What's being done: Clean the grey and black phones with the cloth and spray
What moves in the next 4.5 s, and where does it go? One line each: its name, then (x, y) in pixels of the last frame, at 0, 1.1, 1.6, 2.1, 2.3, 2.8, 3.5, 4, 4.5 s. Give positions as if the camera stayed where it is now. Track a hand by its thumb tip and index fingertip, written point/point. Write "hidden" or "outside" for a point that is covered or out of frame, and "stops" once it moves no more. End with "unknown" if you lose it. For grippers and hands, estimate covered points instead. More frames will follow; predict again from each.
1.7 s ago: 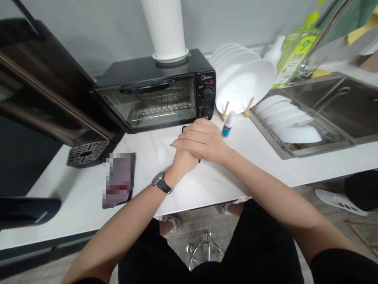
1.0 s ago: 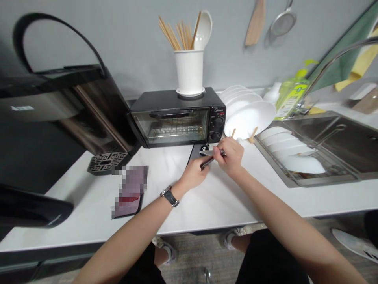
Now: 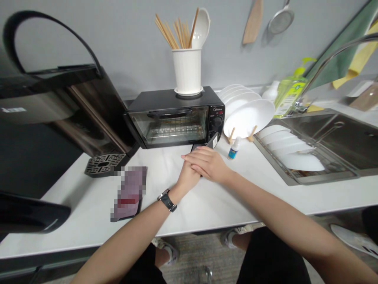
grey smartphone: (210, 145) (203, 154) (202, 158) (209, 148) (202, 159) (205, 155) (207, 150) (201, 158) (208, 148)
right hand: (191, 167)/(181, 159) (195, 177)/(187, 152) (210, 147)/(203, 140) (195, 182)/(182, 161) (209, 153)/(200, 144) (191, 190)/(179, 165) (192, 185)/(181, 161) (207, 147)/(201, 137) (192, 184)/(181, 160)

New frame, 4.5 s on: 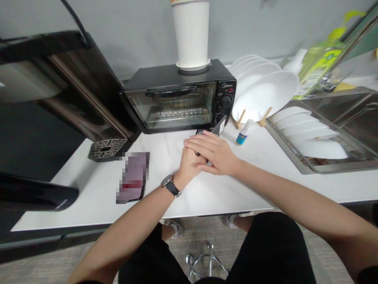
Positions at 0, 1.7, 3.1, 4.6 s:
grey smartphone: (214, 133) (204, 144) (197, 136) (212, 147)
light grey cleaning cloth: (209, 163) hidden (217, 131) (208, 142)
left hand: (209, 147)/(210, 149) (210, 145)/(211, 142) (210, 125)/(206, 123) (218, 152)/(218, 149)
right hand: (195, 170)/(183, 144) (208, 139)/(201, 116) (210, 129)/(202, 120) (200, 167)/(204, 138)

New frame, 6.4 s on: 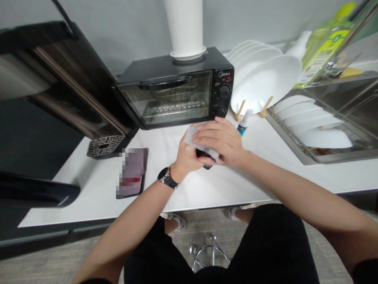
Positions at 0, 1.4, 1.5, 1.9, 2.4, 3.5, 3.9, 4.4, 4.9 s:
grey smartphone: (204, 151) (201, 139) (207, 146) (200, 134) (206, 144) hidden (197, 127) (205, 144) (207, 146)
light grey cleaning cloth: (200, 140) (191, 133) (200, 131) (189, 129) (197, 131) (198, 131) (187, 130) (199, 129) (201, 135)
left hand: (215, 147)/(208, 135) (204, 141)/(206, 126) (210, 151)/(209, 137) (200, 141)/(205, 127) (205, 147)/(205, 138) unknown
right hand: (198, 162)/(192, 146) (203, 152)/(191, 147) (203, 162)/(200, 127) (204, 148)/(190, 145) (202, 157)/(198, 131) (199, 158)/(194, 129) (203, 148)/(189, 144) (201, 157)/(197, 127) (202, 159)/(196, 126)

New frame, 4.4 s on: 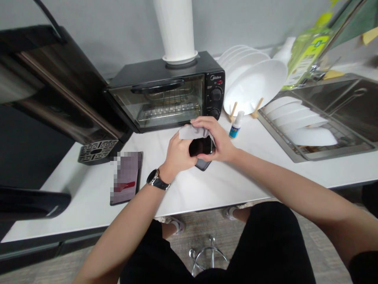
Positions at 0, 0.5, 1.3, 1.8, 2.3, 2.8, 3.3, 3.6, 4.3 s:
grey smartphone: (200, 146) (202, 148) (205, 154) (207, 161) (205, 150) (197, 149) (202, 152) (200, 147) hidden
light grey cleaning cloth: (193, 132) (195, 137) (208, 136) (216, 135) (201, 123) (189, 136) (189, 141) (189, 145) (192, 130)
left hand: (198, 150)/(200, 135) (204, 152)/(203, 132) (210, 158)/(210, 136) (209, 147)/(211, 134) (206, 139)/(205, 132) (179, 130)/(199, 127) (187, 129)/(205, 127) (182, 129)/(202, 127) unknown
right hand: (196, 159)/(190, 129) (197, 161)/(190, 128) (204, 158)/(200, 142) (226, 121)/(217, 132) (217, 118)/(201, 117) (188, 157)/(184, 136) (197, 165)/(200, 133) (184, 180)/(183, 143) (188, 156)/(189, 131)

